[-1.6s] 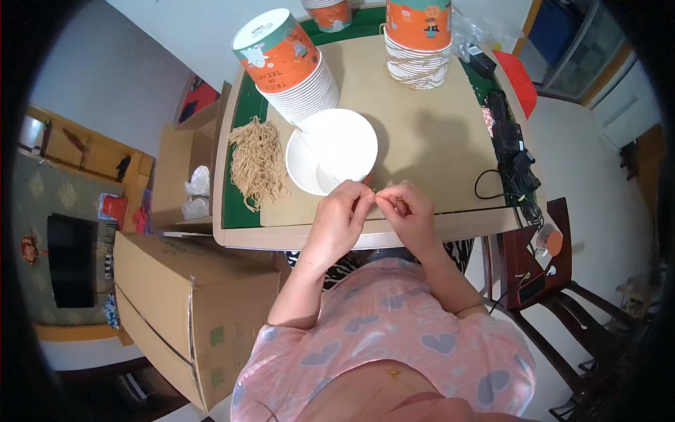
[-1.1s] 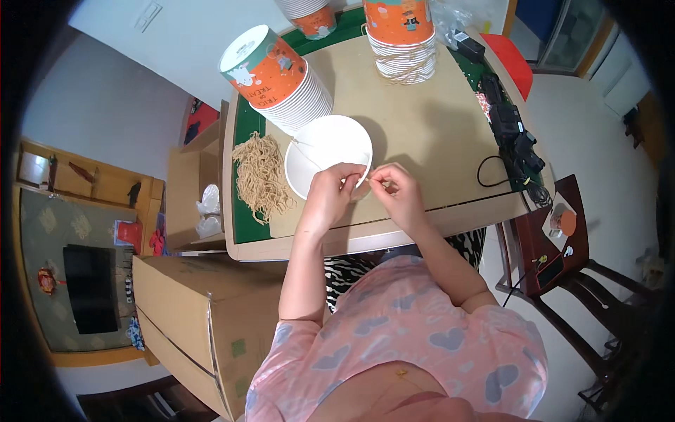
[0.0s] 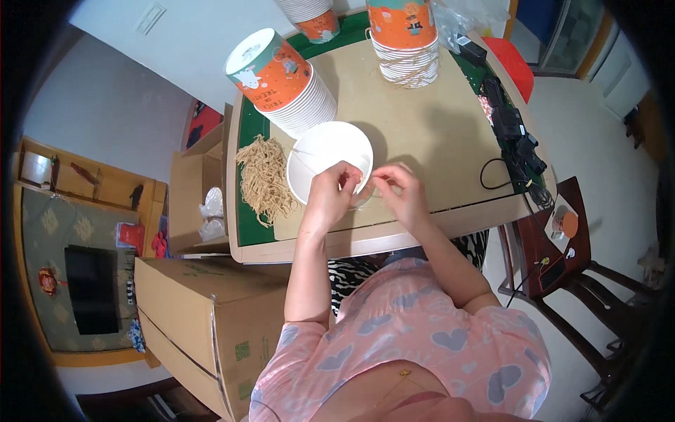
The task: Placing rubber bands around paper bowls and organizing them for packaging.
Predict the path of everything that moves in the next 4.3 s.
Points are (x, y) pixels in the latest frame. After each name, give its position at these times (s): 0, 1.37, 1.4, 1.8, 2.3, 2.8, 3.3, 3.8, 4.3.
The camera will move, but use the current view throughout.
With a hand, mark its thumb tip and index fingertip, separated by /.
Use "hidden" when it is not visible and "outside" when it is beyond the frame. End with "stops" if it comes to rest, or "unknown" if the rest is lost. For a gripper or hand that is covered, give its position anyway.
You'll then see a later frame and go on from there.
orange Halloween paper bucket: (329, 162) (328, 185) (327, 186) (326, 183) (331, 185) (330, 182) (327, 181) (323, 185) (324, 187)
tan twine handle: (322, 165) (327, 190) (327, 190) (319, 195) (330, 199) (325, 192) (317, 192) (321, 199) (323, 202)
left hand: (355, 179)/(355, 177) (374, 191)/(371, 190) (371, 190)/(370, 189) (372, 197)/(374, 193) (380, 193)/(379, 186) (376, 197)/(372, 194) (371, 181)/(375, 187) (368, 190)/(369, 187) (365, 188)/(368, 182)
right hand: (375, 180)/(376, 174) (385, 177)/(382, 174) (385, 176)/(382, 174) (385, 167)/(383, 168) (387, 171)/(383, 173) (382, 176)/(379, 174) (386, 185)/(376, 176) stops

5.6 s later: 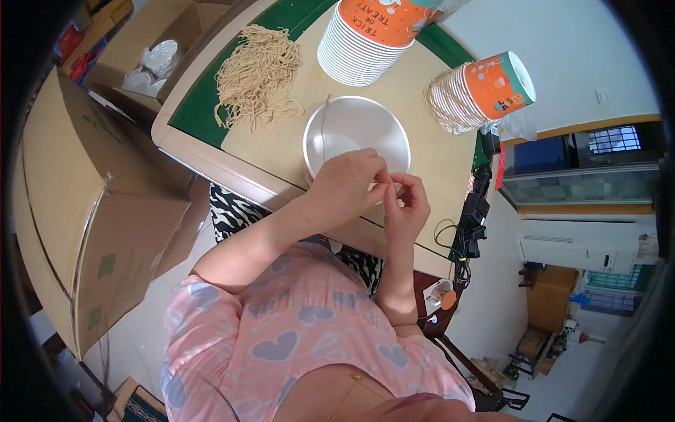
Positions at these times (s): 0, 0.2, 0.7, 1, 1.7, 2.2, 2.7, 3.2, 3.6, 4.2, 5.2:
left hand: (383, 187)/(379, 182) (385, 181)/(381, 179) (386, 177)/(384, 176) (383, 172)/(382, 170) (383, 174)/(379, 174) (383, 175)/(380, 171) (382, 181)/(376, 174) (379, 179)/(373, 175) (383, 181)/(378, 175) (387, 180)/(380, 176) (393, 189)/(394, 182)
right hand: (386, 181)/(390, 178) (389, 180)/(392, 178) (389, 180)/(391, 176) (388, 179)/(391, 176) (386, 183)/(391, 178) (387, 182)/(388, 177) (386, 182)/(392, 178) (395, 182)/(398, 176) (388, 183)/(393, 179) (395, 181)/(395, 176) (403, 184)/(406, 180)

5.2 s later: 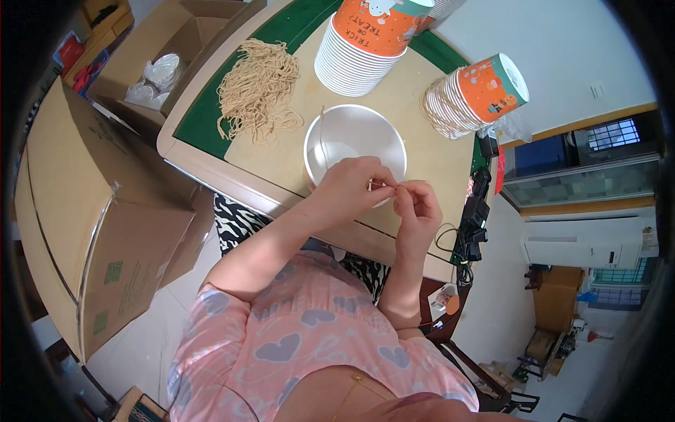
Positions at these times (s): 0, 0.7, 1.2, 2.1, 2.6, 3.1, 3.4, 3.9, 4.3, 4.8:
left hand: (390, 194)/(391, 187) (391, 193)/(387, 192) (390, 185)/(387, 184) (372, 186)/(380, 186) (372, 190)/(381, 186) (373, 192)/(378, 190) (372, 192)/(375, 191) (376, 187)/(387, 182) (362, 184)/(378, 178) (394, 174)/(388, 183)
right hand: (400, 188)/(402, 185) (406, 188)/(406, 192) (413, 182)/(412, 184) (404, 182)/(412, 167) (402, 193)/(411, 170) (410, 190)/(412, 184) (417, 189)/(419, 187) (420, 175)/(421, 178) (405, 170)/(409, 172) (398, 181)/(402, 182)

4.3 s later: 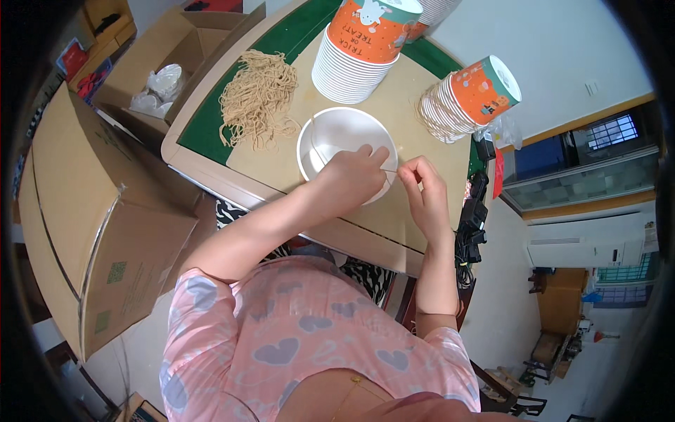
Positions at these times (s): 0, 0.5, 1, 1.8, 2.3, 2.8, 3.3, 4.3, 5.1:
tan twine handle: (323, 160) (328, 153) (323, 148) (311, 154) (305, 149) (312, 161) stops
left hand: (359, 186)/(374, 181) (388, 175)/(383, 184) (376, 187)/(372, 187) (356, 174)/(360, 169) (347, 175)/(345, 174) (354, 184)/(354, 178) (354, 182)/(356, 175) (356, 190)/(372, 156) (353, 187)/(353, 179)
right hand: (399, 171)/(404, 174) (393, 182)/(397, 183) (390, 197)/(390, 183) (369, 186)/(370, 182) (356, 189)/(367, 173) (367, 194)/(372, 185) (365, 187)/(368, 182) stops

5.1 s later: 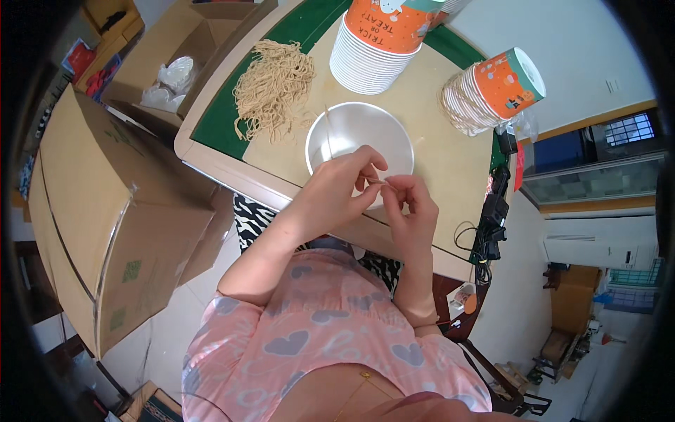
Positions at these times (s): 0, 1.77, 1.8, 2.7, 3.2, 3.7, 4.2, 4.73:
orange Halloween paper bucket: (360, 152) (371, 159) (371, 159) (377, 167) (378, 170) (372, 172) (393, 204) (387, 201)
tan twine handle: (331, 153) (345, 153) (345, 153) (349, 151) (349, 146) (346, 154) (429, 175) (404, 155)
left hand: (376, 186)/(376, 177) (384, 180)/(386, 176) (384, 181)/(386, 177) (386, 183)/(386, 179) (400, 175)/(401, 168) (404, 176)/(398, 175) (420, 175)/(419, 169) (378, 143)/(378, 141)
right hand: (385, 190)/(389, 182) (396, 193)/(400, 186) (395, 194)/(400, 187) (398, 194)/(400, 189) (413, 181)/(417, 177) (413, 180)/(419, 171) (426, 189)/(434, 186) (437, 200)/(441, 202)

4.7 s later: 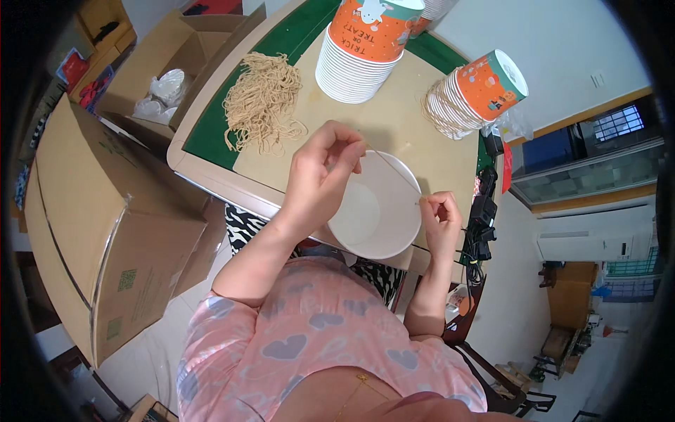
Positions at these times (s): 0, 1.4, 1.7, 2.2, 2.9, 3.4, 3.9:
orange Halloween paper bucket: (371, 205) (372, 198) (367, 198) (472, 114) (491, 85) (499, 85) (499, 85)
tan twine handle: (387, 159) (418, 208) (416, 208) hidden hidden hidden hidden
orange Halloween paper bucket: (373, 24) (373, 24) (373, 24) (373, 24) (373, 24) (371, 22) (387, 7)
left hand: (359, 149)/(359, 147) (326, 173)/(326, 183) (325, 169)/(322, 181) (323, 158)/(324, 158) (324, 165)/(325, 163) outside outside
right hand: (423, 202)/(427, 205) (394, 178)/(387, 171) (388, 181)/(382, 170) (533, 100)/(534, 81) (507, 103)/(509, 76) (400, 29)/(410, 9) outside

